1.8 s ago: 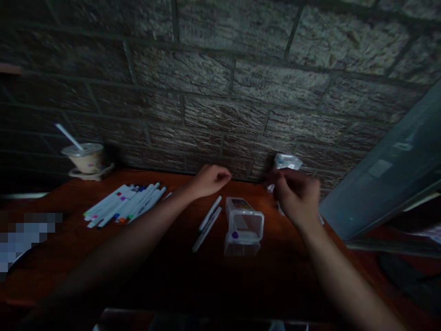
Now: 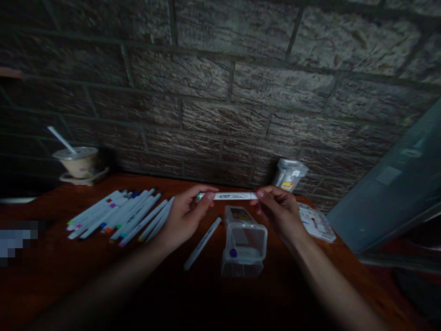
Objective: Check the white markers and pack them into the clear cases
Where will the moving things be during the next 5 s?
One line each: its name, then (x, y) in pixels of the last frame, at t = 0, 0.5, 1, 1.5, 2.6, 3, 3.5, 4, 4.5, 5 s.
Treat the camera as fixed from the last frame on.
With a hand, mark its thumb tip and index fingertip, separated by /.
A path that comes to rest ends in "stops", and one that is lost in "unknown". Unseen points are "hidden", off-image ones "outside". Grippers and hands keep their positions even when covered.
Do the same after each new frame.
right hand: (257, 191)/(256, 198) (251, 198)/(250, 192) (251, 202)/(249, 193) (248, 203)/(251, 200) (251, 199)/(248, 192) (249, 202)/(249, 194) (249, 200)/(248, 194) (249, 205)/(248, 195) (252, 203)/(248, 194) (247, 206)/(248, 199)

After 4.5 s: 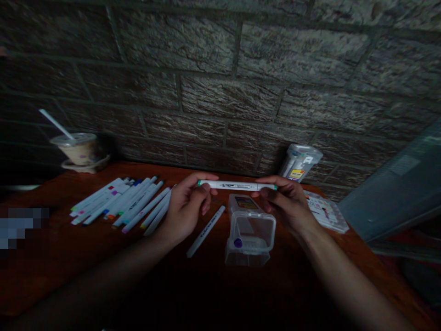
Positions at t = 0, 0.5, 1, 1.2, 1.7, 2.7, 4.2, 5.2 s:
left hand: (210, 183)/(217, 180) (219, 188)/(218, 186) (218, 184)/(219, 181) (222, 187)/(219, 185) (216, 181)/(218, 180) (210, 175)/(216, 173) (217, 180)/(219, 175) (224, 189)/(222, 185)
right hand: (260, 190)/(256, 180) (254, 194)/(255, 187) (258, 188)/(256, 183) (254, 191)/(255, 186) (258, 187)/(255, 182) (264, 180)/(259, 177) (261, 184)/(259, 177) (254, 188)/(256, 183)

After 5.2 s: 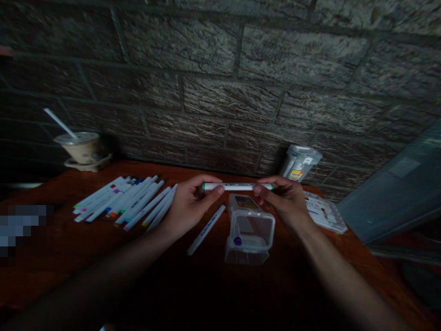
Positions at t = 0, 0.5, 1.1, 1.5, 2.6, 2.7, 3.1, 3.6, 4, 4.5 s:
left hand: (225, 188)/(223, 185) (221, 185)/(222, 182) (210, 178)/(218, 174) (207, 176)/(216, 173) (220, 180)/(220, 176) (221, 181)/(221, 178) (226, 189)/(220, 186) (222, 183)/(222, 181) (214, 177)/(219, 176) (210, 174)/(217, 173)
right hand: (254, 188)/(256, 183) (257, 186)/(256, 182) (264, 179)/(256, 176) (266, 178)/(257, 175) (260, 181)/(258, 177) (258, 183)/(259, 179) (252, 189)/(257, 187) (256, 184)/(258, 184) (259, 181)/(258, 182) (268, 178)/(260, 177)

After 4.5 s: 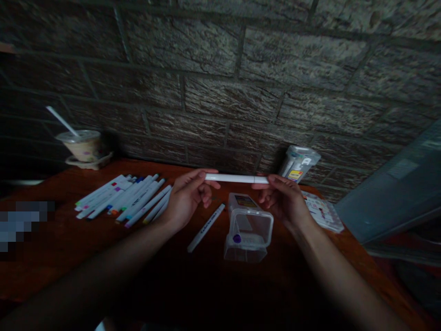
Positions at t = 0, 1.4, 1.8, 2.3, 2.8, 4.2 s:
left hand: (210, 173)/(217, 172) (224, 185)/(222, 182) (225, 187)/(222, 185) (221, 183)/(223, 181) (213, 177)/(219, 175) (221, 181)/(221, 178)
right hand: (267, 177)/(259, 177) (254, 186)/(255, 181) (252, 188)/(256, 185) (255, 184)/(256, 184) (262, 180)/(259, 186) (256, 183)/(255, 178)

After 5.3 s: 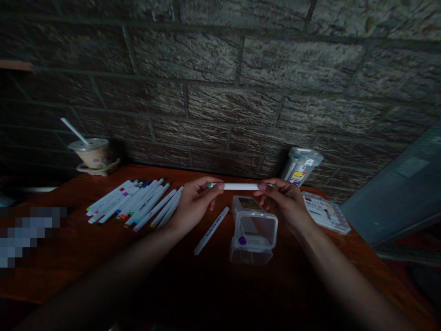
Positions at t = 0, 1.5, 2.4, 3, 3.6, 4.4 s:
left hand: (225, 185)/(224, 186) (215, 178)/(220, 177) (216, 177)/(220, 175) (228, 189)/(226, 184) (229, 192)/(227, 190) (221, 182)/(223, 180)
right hand: (259, 185)/(259, 186) (269, 180)/(258, 178) (269, 178)/(260, 176) (258, 187)/(260, 183) (255, 189)/(259, 188) (263, 182)/(262, 186)

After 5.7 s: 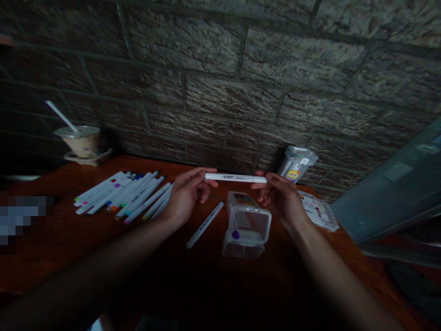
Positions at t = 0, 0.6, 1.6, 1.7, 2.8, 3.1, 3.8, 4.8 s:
left hand: (209, 172)/(216, 171) (221, 179)/(220, 176) (217, 175)/(219, 173) (214, 172)/(217, 172) (216, 174)/(219, 172) (219, 177)/(221, 174) (222, 181)/(221, 174) (221, 174)/(220, 174)
right hand: (265, 176)/(257, 174) (256, 180)/(255, 177) (259, 177)/(256, 174) (261, 177)/(256, 173) (260, 177)/(257, 173) (257, 180)/(256, 174) (257, 179)/(255, 174) (256, 183)/(256, 174)

